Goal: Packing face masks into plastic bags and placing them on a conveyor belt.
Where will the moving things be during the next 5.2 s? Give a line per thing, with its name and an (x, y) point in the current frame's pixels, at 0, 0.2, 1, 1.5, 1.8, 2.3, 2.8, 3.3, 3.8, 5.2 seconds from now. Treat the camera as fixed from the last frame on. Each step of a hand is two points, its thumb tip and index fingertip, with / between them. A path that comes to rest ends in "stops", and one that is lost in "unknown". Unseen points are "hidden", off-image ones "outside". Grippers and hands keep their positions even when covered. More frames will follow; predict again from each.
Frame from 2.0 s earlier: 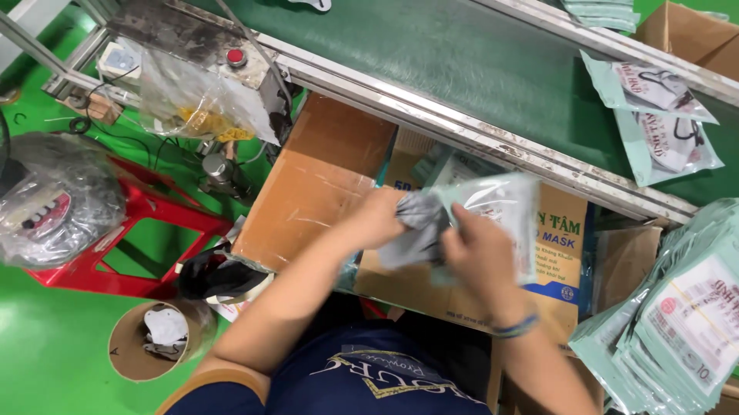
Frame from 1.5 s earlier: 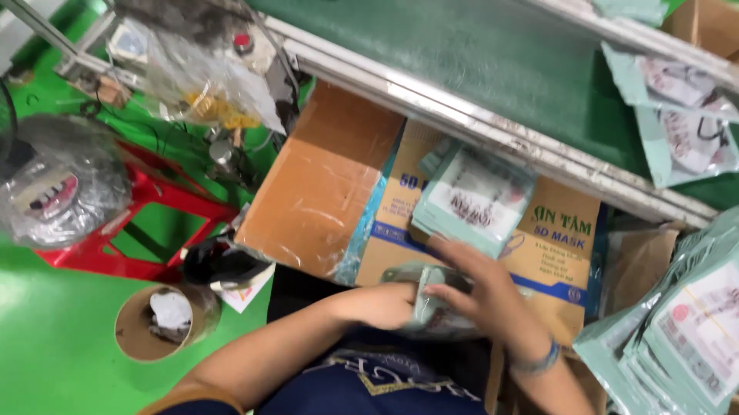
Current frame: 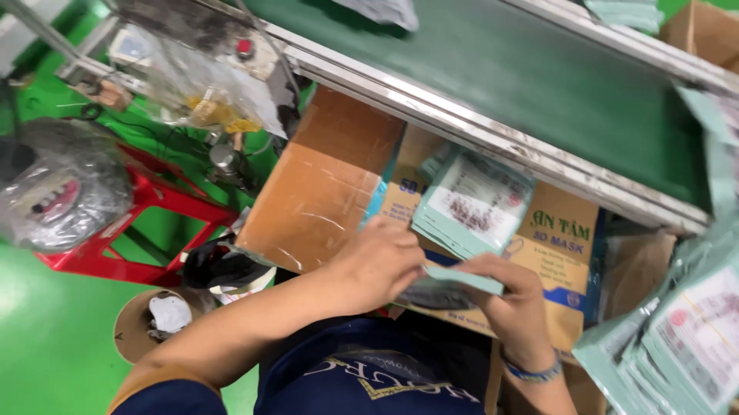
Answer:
stack of grey face masks: (439, 295) (436, 324) (621, 122) stops
mint-green plastic mask bag: (446, 287) (439, 315) (608, 118) stops
stack of grey face masks: (379, 10) (379, 10) (376, 21) (484, 110) (436, 202) (365, 256) (360, 247) (382, 251) (451, 267) (430, 262)
mint-green plastic mask bag: (476, 204) (476, 204) (476, 204) (476, 204) (476, 204) (476, 204) (476, 204) (476, 204) (476, 204) (492, 257)
left hand: (423, 282)/(416, 269) (436, 283)/(419, 276) (395, 37)/(415, 33) (472, 154)/(453, 71) (407, 234)/(420, 153) (359, 263)/(362, 219) (349, 263)/(357, 216) (367, 268)/(369, 225) (404, 330)/(425, 224) (420, 258)/(431, 246)
right hand: (469, 285)/(463, 279) (511, 299)/(492, 282) (578, 284)/(571, 277) (444, 191)/(488, 145) (439, 234)/(454, 203) (364, 268)/(374, 227) (376, 266)/(382, 225) (383, 264)/(382, 233) (442, 277)/(432, 239) (478, 246)/(463, 234)

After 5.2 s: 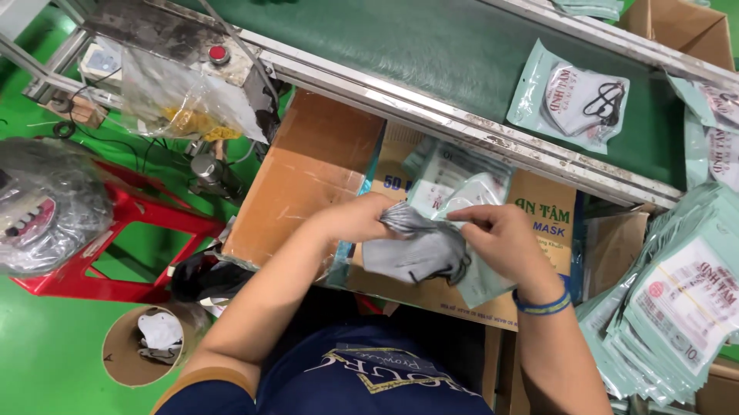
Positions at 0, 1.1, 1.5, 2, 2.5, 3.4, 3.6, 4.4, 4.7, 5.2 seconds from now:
stack of grey face masks: (418, 246) (431, 308) (427, 305) (424, 302) (488, 273) (597, 129) stops
mint-green plastic mask bag: (476, 236) (433, 293) (431, 291) (428, 293) (494, 258) (607, 131) stops
stack of grey face masks: hidden hidden hidden hidden outside outside (449, 101) (341, 229) (340, 237) (340, 255)
left hand: (408, 246)/(418, 233) (420, 289)/(418, 267) (420, 281)/(414, 272) (402, 284)/(393, 276) (425, 241)/(408, 229) (387, 30)/(384, 7) (436, 135)/(427, 88) (347, 266)/(346, 206) (350, 274)/(342, 213) (344, 262)/(345, 224)
right hand: (463, 229)/(448, 219) (439, 285)/(436, 274) (445, 279)/(441, 272) (472, 279)/(465, 271) (564, 226)/(563, 229) (489, 196)/(509, 169) (409, 185)/(461, 126) (351, 259)/(374, 192) (356, 281)/(375, 203) (354, 270)/(352, 248)

